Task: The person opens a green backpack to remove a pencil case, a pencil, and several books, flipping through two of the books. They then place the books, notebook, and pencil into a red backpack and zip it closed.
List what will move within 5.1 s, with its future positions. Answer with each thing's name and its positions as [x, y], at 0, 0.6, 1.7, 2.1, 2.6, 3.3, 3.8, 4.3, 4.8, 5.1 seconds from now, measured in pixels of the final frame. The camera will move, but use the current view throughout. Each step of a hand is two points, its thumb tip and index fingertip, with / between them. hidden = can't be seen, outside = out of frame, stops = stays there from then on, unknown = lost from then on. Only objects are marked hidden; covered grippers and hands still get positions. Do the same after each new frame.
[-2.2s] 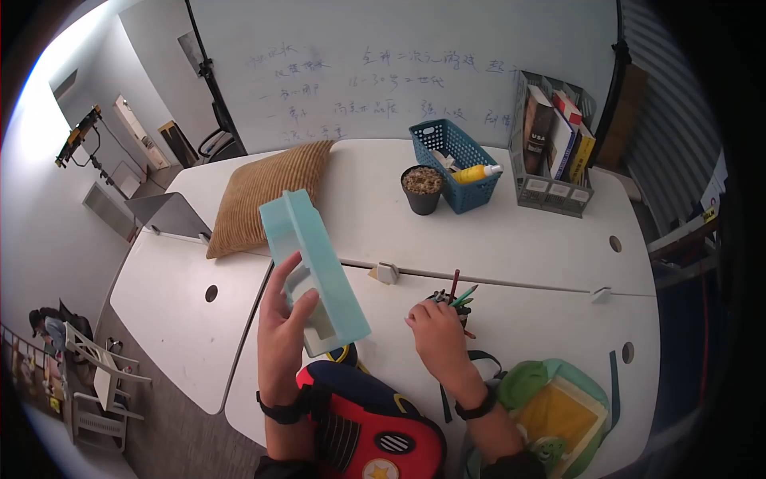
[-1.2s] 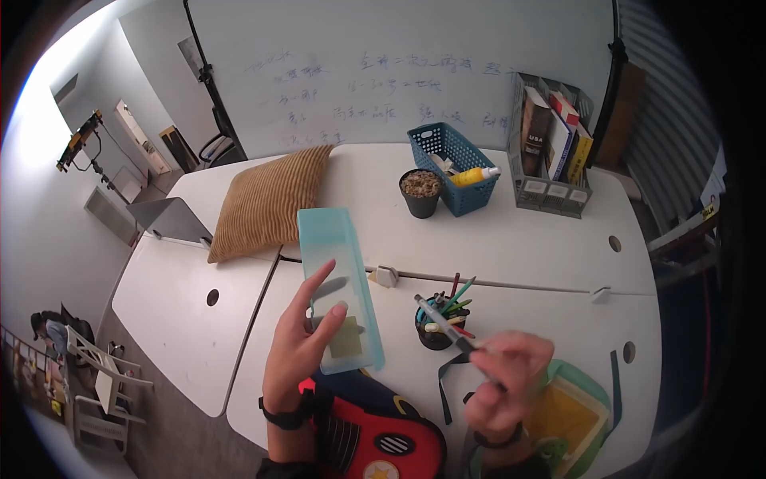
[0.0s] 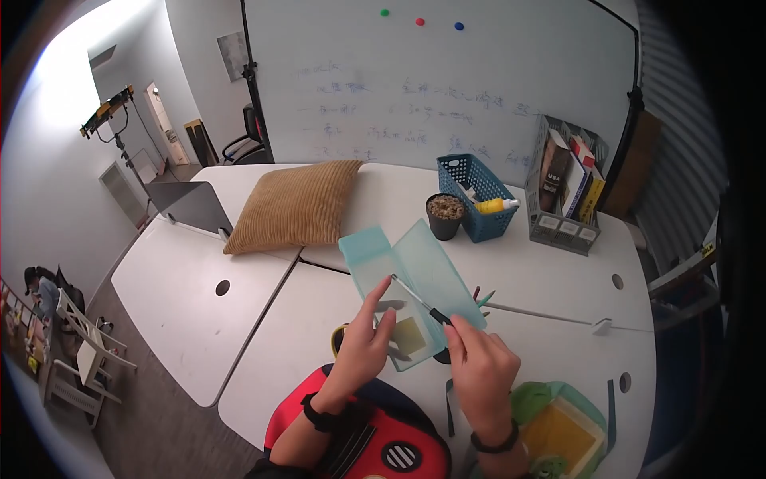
translucent teal pencil case: [401, 295] [402, 294] [395, 291] [378, 291] [381, 291] stops
clear pen with black grip: [429, 308] [424, 304] [419, 299] [495, 302] hidden hidden hidden hidden hidden hidden
black marker: hidden hidden hidden hidden hidden hidden hidden hidden [480, 324] [496, 317]
left hand: [394, 312]/[387, 278] [407, 317]/[401, 284] [406, 321]/[391, 283] [389, 309]/[373, 287] [394, 308]/[380, 284] [394, 308]/[384, 287] stops
right hand: [450, 332]/[458, 320] [443, 330]/[454, 314] [431, 330]/[439, 330] [526, 323]/[527, 317] [484, 327]/[488, 316] [480, 326]/[483, 321] [475, 323]/[480, 317] [478, 320]/[488, 324] [494, 313]/[500, 314] [543, 305]/[533, 308]

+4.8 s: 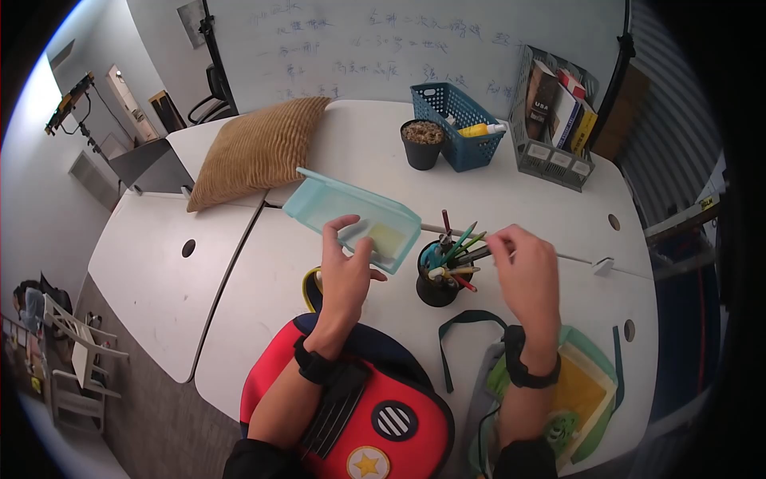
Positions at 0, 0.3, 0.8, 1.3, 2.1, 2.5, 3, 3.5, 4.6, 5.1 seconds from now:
black marker: [475, 254] [498, 239] [479, 238] [477, 242] hidden hidden hidden hidden hidden hidden
right hand: [492, 239]/[498, 242] [557, 222]/[543, 228] [469, 242]/[482, 226] [476, 241]/[480, 227] [452, 259]/[455, 238] [455, 257]/[456, 245] [454, 256]/[461, 246] [454, 252]/[459, 244] [451, 247]/[457, 240] [455, 238]/[461, 219]

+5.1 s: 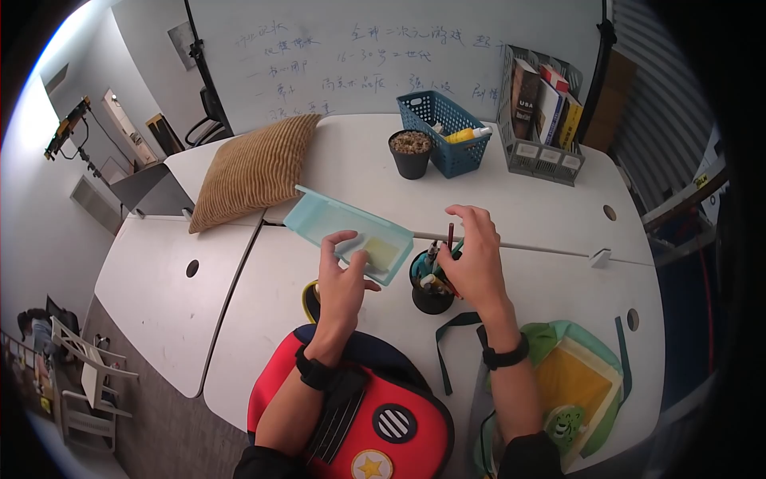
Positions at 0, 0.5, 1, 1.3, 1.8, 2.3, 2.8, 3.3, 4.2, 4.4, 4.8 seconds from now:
translucent teal pencil case: [351, 234] [354, 234] [358, 236] [359, 232] [362, 233] [365, 232] [359, 233] [363, 235] [371, 236] [371, 236] [376, 244]
clear pen with gray tip: hidden hidden [450, 233] [382, 248] [393, 241] [393, 240] [387, 231] [389, 232] [395, 237] [397, 238] [398, 245]
left hand: [365, 252]/[356, 235] [367, 253]/[360, 236] [372, 255]/[366, 238] [371, 255]/[365, 236] [377, 257]/[371, 229] [379, 256]/[377, 239] [374, 256]/[371, 240] [376, 256]/[369, 230] [381, 259]/[379, 238] stops
right hand: [443, 243]/[447, 224] [437, 258]/[440, 242] [471, 245]/[479, 225] [406, 272]/[401, 255] [427, 270]/[417, 246] [418, 264]/[427, 256] [426, 265]/[427, 252] [434, 281]/[465, 243] [432, 289]/[458, 243] [433, 283]/[460, 231] [429, 288]/[450, 236]

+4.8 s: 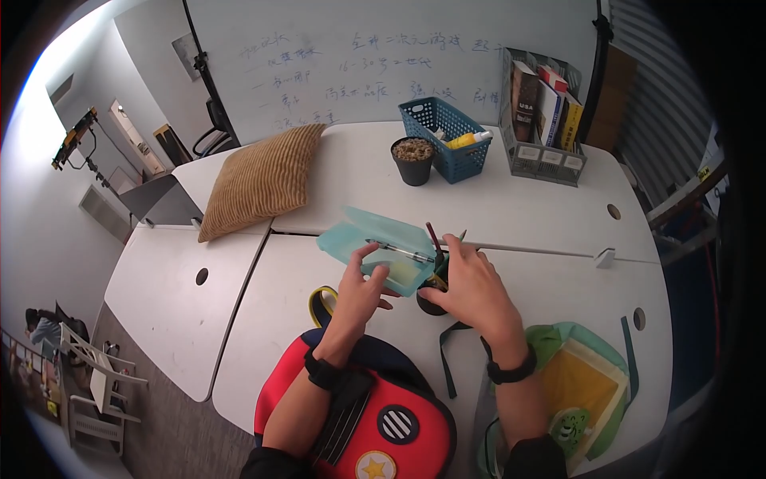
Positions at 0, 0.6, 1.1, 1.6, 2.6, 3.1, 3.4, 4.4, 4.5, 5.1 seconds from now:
translucent teal pencil case: [378, 250] [364, 242] [370, 246] [368, 247] [409, 275] [420, 292] [422, 294] [414, 321] stops
clear pen with gray tip: [400, 250] [388, 241] [393, 247] [391, 245] [425, 289] [428, 309] [432, 306] [430, 325] stops
black mesh pen holder with pens: [434, 287] [433, 284] [435, 282] [437, 284] [504, 267] [502, 279] stops
red backpack: [360, 408] [360, 408] [360, 408] [360, 408] [360, 408] [360, 408] [360, 408] [353, 414] [354, 411] [333, 415]
left hand: [387, 266]/[378, 246] [376, 263]/[366, 239] [381, 264]/[369, 243] [378, 264]/[364, 242] [420, 295]/[399, 269] [428, 315]/[410, 292] [424, 321]/[410, 296] outside/[403, 466] outside/[383, 460] [259, 428]/[255, 428]
right hand: [430, 292]/[450, 240] [423, 291]/[443, 243] [429, 278]/[450, 238] [468, 262]/[475, 270] [533, 263]/[534, 264] [540, 247]/[545, 238] [524, 260]/[526, 257] [458, 336]/[458, 314] [456, 342]/[453, 319] [381, 440]/[390, 421]

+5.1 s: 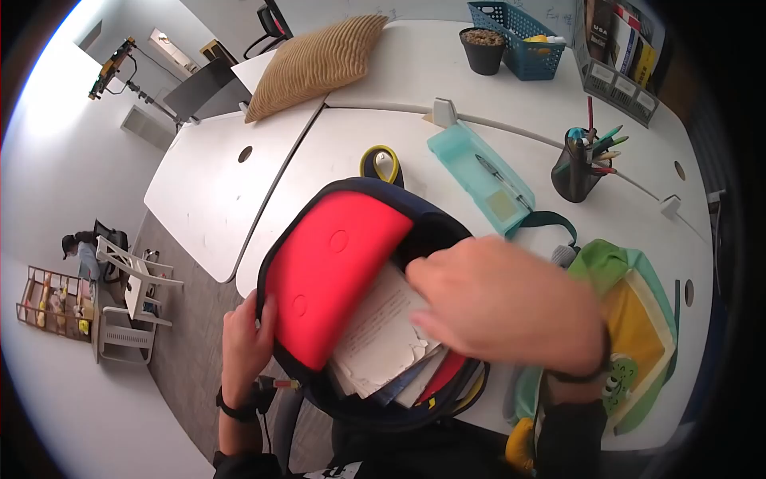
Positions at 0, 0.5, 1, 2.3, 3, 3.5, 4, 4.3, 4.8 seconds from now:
red backpack: [365, 302] [369, 301] [358, 296] [404, 294] stops
worn coverless book: [378, 335] [381, 339] [385, 344] [623, 21] outside [550, 72] [569, 109] [577, 124] [587, 116]
left hand: [274, 299]/[270, 301] [277, 301]/[273, 307] [266, 302]/[267, 300] outside/[493, 26] [443, 72]/[439, 47] [418, 42]/[473, 57] [395, 46]/[480, 53] [422, 50]/[489, 61] [415, 40]/[491, 58]
right hand: [425, 320]/[441, 293] [389, 322]/[403, 287] [377, 302]/[377, 268] unknown

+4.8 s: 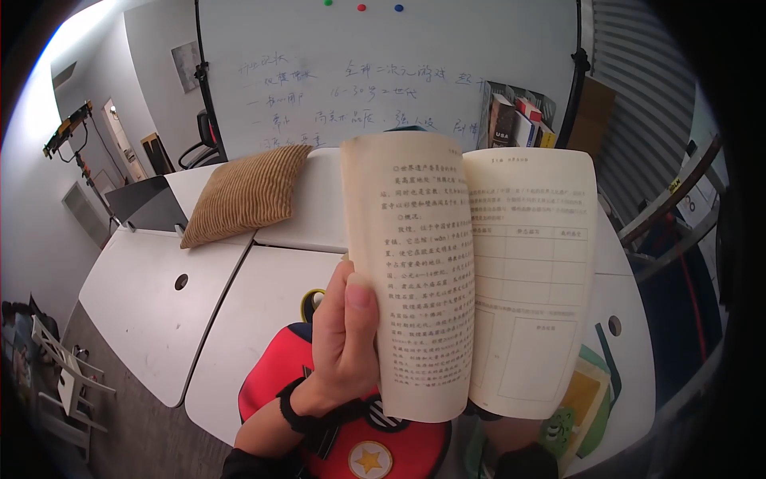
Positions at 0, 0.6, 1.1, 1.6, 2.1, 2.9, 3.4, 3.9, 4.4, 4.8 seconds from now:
worn coverless book: [470, 278] [474, 277] [482, 277] [484, 278] [483, 279] [473, 281] [463, 276] [474, 264] [492, 267] [479, 262]
left hand: [350, 291]/[397, 277] [352, 291]/[397, 282] [353, 292]/[400, 281] [355, 294]/[398, 280] [352, 297]/[394, 274] [350, 302]/[391, 268] [358, 301]/[395, 266] [350, 260]/[337, 220] [388, 287]/[412, 250] [380, 282]/[412, 262]
right hand: [472, 410]/[480, 387] [477, 409]/[489, 387] [478, 398]/[490, 377] [480, 383]/[490, 363] [483, 351]/[489, 331] [486, 270]/[485, 257] [486, 243]/[481, 234] [498, 233]/[490, 225] [512, 248]/[490, 228] [506, 269]/[490, 245]

